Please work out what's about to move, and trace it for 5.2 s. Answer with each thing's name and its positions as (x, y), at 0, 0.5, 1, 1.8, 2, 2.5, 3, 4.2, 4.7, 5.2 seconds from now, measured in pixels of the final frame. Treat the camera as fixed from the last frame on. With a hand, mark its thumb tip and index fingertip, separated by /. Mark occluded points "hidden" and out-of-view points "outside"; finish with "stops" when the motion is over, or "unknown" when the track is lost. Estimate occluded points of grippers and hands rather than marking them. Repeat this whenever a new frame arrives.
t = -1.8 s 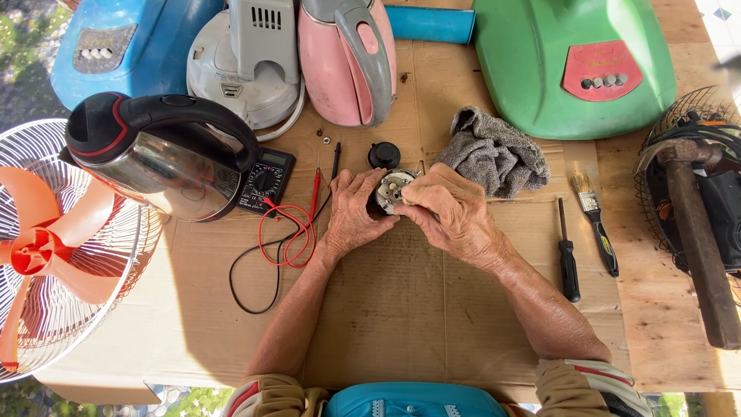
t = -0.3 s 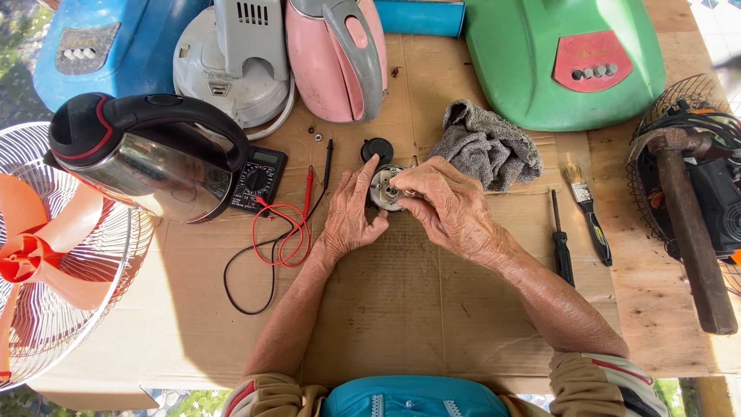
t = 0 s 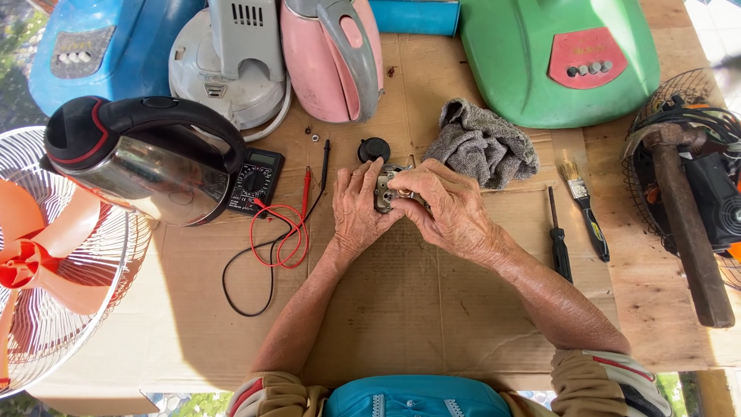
cream plastic gearbox housing: (386, 190) (390, 186) (392, 187) (395, 188) (396, 187) (402, 191) (403, 190) (404, 190) (391, 189) (396, 191)
clear-handled tester screwdriver: hidden (407, 194) (416, 185) (430, 172) (435, 171) (428, 215) (428, 227) hidden (445, 206) (448, 169)
round gray metal motor: (388, 195) hidden hidden (397, 192) (398, 192) (406, 191) stops
left hand: (404, 204)/(381, 156) (405, 199)/(387, 159) (405, 191)/(397, 166) (412, 194)/(386, 158) (412, 194)/(387, 158) (417, 198)/(391, 168) (418, 200)/(389, 169) (415, 203)/(389, 167) (414, 196)/(388, 168) (413, 197)/(393, 163)
right hand: (395, 197)/(393, 178) (394, 198)/(385, 187) (423, 173)/(412, 191) (416, 172)/(409, 167) (421, 172)/(415, 166) (440, 223)/(449, 211) (445, 244)/(451, 235) (451, 216)/(450, 209) (459, 210)/(476, 220) (444, 193)/(448, 170)

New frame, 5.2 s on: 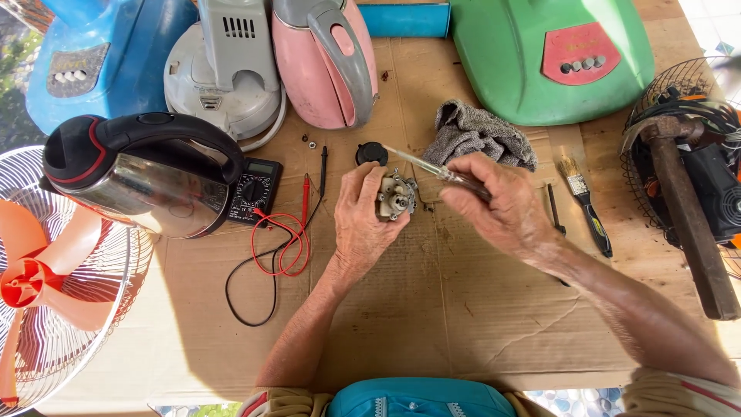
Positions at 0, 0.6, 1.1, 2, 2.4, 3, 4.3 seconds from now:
cream plastic gearbox housing: (391, 197) (390, 188) (343, 157) (342, 181) (339, 186) (334, 188) (344, 147)
clear-handled tester screwdriver: (441, 173) (407, 152) (438, 150) (440, 189) (428, 226) (416, 222) (402, 195)
left hand: (408, 202)/(386, 169) (381, 185)/(389, 161) (309, 145)/(345, 142) (302, 154)/(344, 141) (304, 162)/(334, 151) (297, 168)/(324, 155) (317, 119)/(339, 121)
right hand: (439, 196)/(442, 173) (387, 198)/(400, 160) (456, 163)/(449, 152) (449, 204)/(445, 178) (442, 240)/(436, 218) (428, 235)/(425, 218) (412, 206)/(414, 184)

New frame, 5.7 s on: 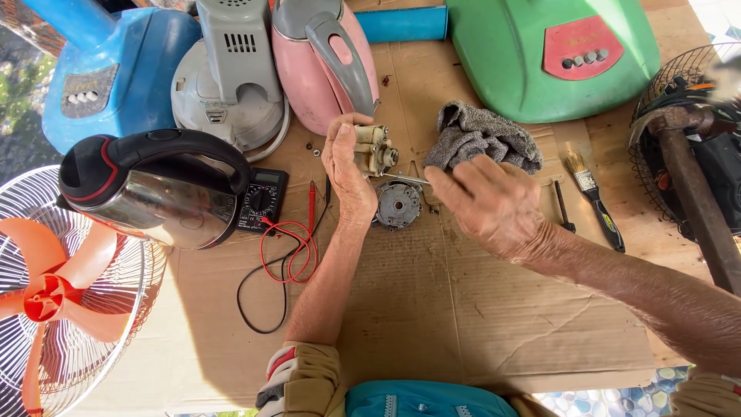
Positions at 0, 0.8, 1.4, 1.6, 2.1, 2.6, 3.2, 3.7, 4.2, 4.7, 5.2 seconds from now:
cream plastic gearbox housing: (373, 151) (378, 158) (376, 153) (376, 156) (382, 158) (379, 154) (381, 155) (384, 154) (382, 154) (372, 163) (391, 176)
clear-handled tester screwdriver: (421, 182) (427, 199) (431, 189) (428, 186) (431, 201) (431, 185) (453, 175) (421, 154) (422, 148) (409, 162) (425, 160)
left hand: (344, 128)/(368, 123) (355, 140)/(379, 125) (348, 134)/(370, 121) (353, 138)/(375, 125) (356, 142)/(378, 124) (344, 133)/(370, 125) (343, 136)/(372, 125) (363, 156)/(371, 134) (358, 148)/(371, 129) (349, 157)/(365, 151) (377, 177)/(380, 151)
right hand: (441, 183)/(431, 175) (444, 200)/(430, 220) (440, 189)/(435, 199) (441, 187)/(431, 187) (440, 205)/(434, 227) (446, 188)/(435, 178) (443, 190)/(440, 178) (405, 171)/(416, 165) (403, 161)/(409, 168) (391, 175)/(398, 173) (407, 194)/(413, 176)

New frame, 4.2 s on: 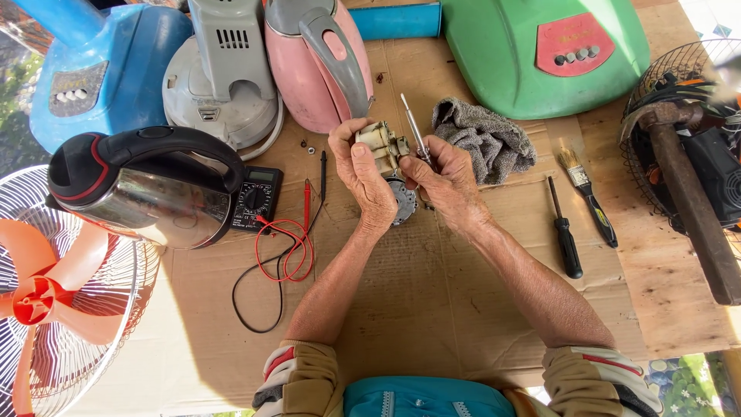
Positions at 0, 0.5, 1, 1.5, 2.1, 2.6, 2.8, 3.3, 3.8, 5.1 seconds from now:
cream plastic gearbox housing: (380, 149) (369, 158) (388, 172) (373, 177) (361, 176) (343, 179) (343, 180) (350, 182) (353, 182) (348, 170)
clear-handled tester screwdriver: (419, 144) (406, 158) (422, 155) (438, 196) (442, 167) (433, 203) (437, 203) (432, 205) (431, 207) (448, 189)
left hand: (355, 143)/(368, 124) (346, 153)/(363, 146) (374, 172)/(377, 147) (351, 168)/(369, 151) (328, 150)/(360, 146) (316, 151)/(350, 147) (315, 152)/(348, 149) (324, 154)/(355, 151) (347, 159)/(359, 152) (323, 146)/(348, 136)
right hand: (400, 157)/(406, 163) (389, 171)/(395, 169) (404, 190)/(410, 172) (440, 217)/(442, 201) (451, 185)/(438, 158) (444, 219)/(437, 193) (449, 217)/(443, 195) (444, 218)/(440, 199) (446, 220)/(441, 200) (452, 212)/(456, 176)

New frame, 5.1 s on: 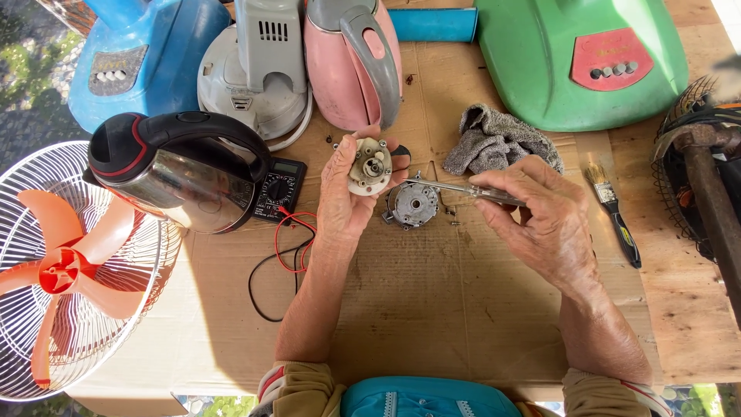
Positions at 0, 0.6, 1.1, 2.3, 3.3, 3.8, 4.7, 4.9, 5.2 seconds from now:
cream plastic gearbox housing: (370, 167) (378, 175) (378, 176) (363, 171) (370, 176) (371, 175) (367, 184) stops
clear-handled tester screwdriver: (470, 191) (461, 196) (459, 197) (419, 201) (429, 195) (414, 203) (437, 218) (430, 216) (430, 204)
left hand: (348, 141)/(372, 133) (363, 149)/(378, 143) (368, 150)/(380, 144) (368, 149)/(372, 150) (370, 160)/(375, 151) (374, 155)/(380, 156) (373, 171)/(378, 153) (363, 173)/(370, 151) (364, 165)/(371, 150)
right hand: (472, 215)/(480, 179) (471, 209)/(467, 183) (470, 210)/(464, 185) (437, 199)/(443, 194) (438, 197)/(445, 201) (444, 202)/(437, 185) (449, 215)/(436, 235) (440, 218)/(430, 237) (435, 211)/(433, 206)

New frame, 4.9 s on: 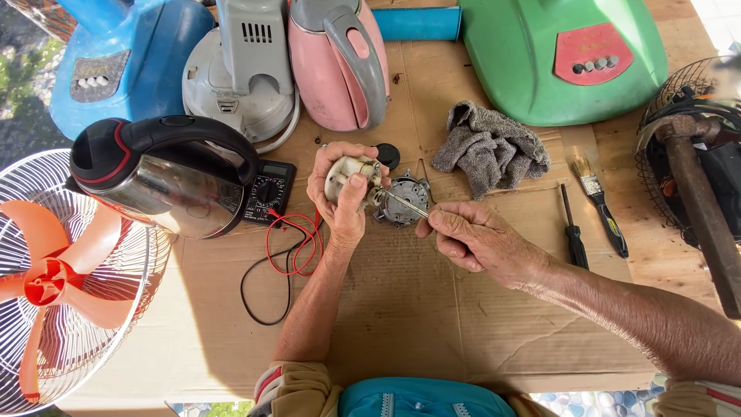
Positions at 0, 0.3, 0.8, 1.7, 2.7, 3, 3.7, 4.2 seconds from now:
clear-handled tester screwdriver: (424, 213) (423, 202) (406, 202) (428, 210) (417, 195) (427, 205) (417, 201) (444, 162)
left hand: (357, 171)/(362, 149) (357, 164)/(364, 148) (370, 159)/(374, 157) (362, 174)/(363, 153) (352, 157)/(363, 153) (353, 171)/(360, 152) (366, 164)/(371, 159) (349, 156)/(360, 148)
right hand: (434, 216)/(424, 234) (429, 209)/(427, 203) (434, 212)/(435, 199) (439, 211)/(434, 231) (433, 196)/(432, 185) (437, 206)/(432, 229) (435, 203)/(442, 196) (431, 188)/(443, 173)

